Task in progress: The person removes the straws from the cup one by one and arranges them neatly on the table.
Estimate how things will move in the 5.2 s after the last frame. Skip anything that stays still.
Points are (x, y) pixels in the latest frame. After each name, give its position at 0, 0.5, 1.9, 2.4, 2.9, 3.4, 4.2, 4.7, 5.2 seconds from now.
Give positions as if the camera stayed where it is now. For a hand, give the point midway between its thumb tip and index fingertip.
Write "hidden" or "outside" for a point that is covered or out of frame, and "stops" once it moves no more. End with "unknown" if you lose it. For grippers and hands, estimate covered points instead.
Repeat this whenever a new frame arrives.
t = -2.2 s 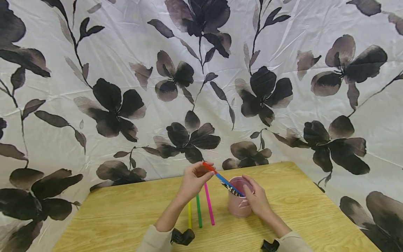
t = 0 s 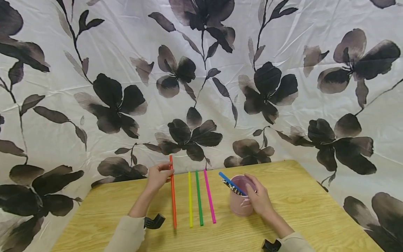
red-orange straw: (173, 192) (176, 197) (180, 201) (180, 201) (181, 201) (181, 201) stops
left hand: (169, 166) (174, 174) (178, 181) (179, 181) (179, 181) (179, 181) (179, 181) (181, 174) (205, 173)

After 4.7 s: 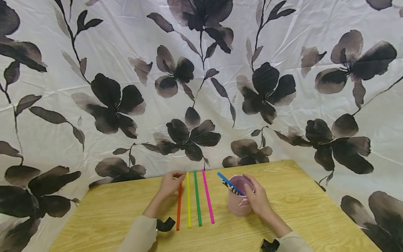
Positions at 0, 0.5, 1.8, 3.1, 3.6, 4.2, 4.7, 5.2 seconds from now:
blue straw: (232, 185) (232, 185) (241, 187) (179, 151) (164, 166) (162, 184) (164, 191) (165, 198)
left hand: (180, 174) (204, 173) (232, 180) (155, 136) (147, 142) (156, 157) (159, 167) (161, 174)

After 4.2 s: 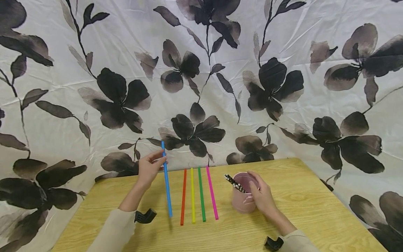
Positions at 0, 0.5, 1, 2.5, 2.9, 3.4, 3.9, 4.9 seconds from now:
blue straw: (167, 179) (168, 187) (169, 193) (174, 197) stops
left hand: (160, 153) (163, 163) (166, 170) (174, 177) (174, 178) (175, 178) (174, 177) (174, 180)

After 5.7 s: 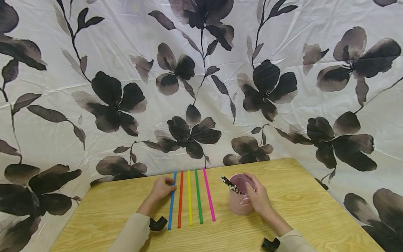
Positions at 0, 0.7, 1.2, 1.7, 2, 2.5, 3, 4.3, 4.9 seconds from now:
thin black straw with fine white pattern: hidden hidden hidden hidden hidden (233, 186) (226, 181) (177, 182) (157, 191)
left hand: (171, 183) (169, 182) (196, 181) (215, 178) (220, 180) (218, 179) (207, 173) (166, 161) (153, 173)

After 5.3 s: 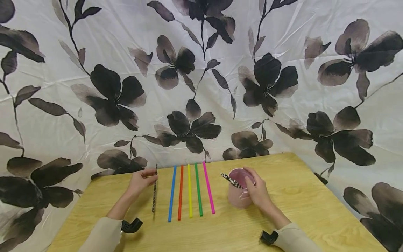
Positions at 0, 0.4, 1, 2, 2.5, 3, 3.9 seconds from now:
thin black straw with fine white pattern: (155, 188) (156, 191) (160, 188) (169, 185) (169, 187) (169, 187) (167, 193)
left hand: (153, 172) (156, 174) (161, 173) (166, 173) (165, 173) (165, 174) (162, 172)

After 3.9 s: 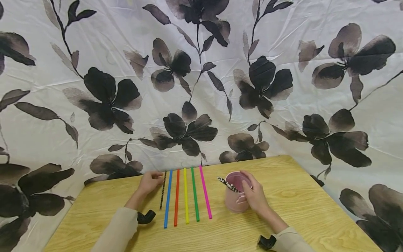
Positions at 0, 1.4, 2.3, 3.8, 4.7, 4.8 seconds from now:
thin black straw with bold white marks: hidden (230, 186) (227, 186) (181, 180) (160, 181) (159, 182)
left hand: (158, 175) (220, 183) (215, 182) (172, 162) (157, 164) (156, 165)

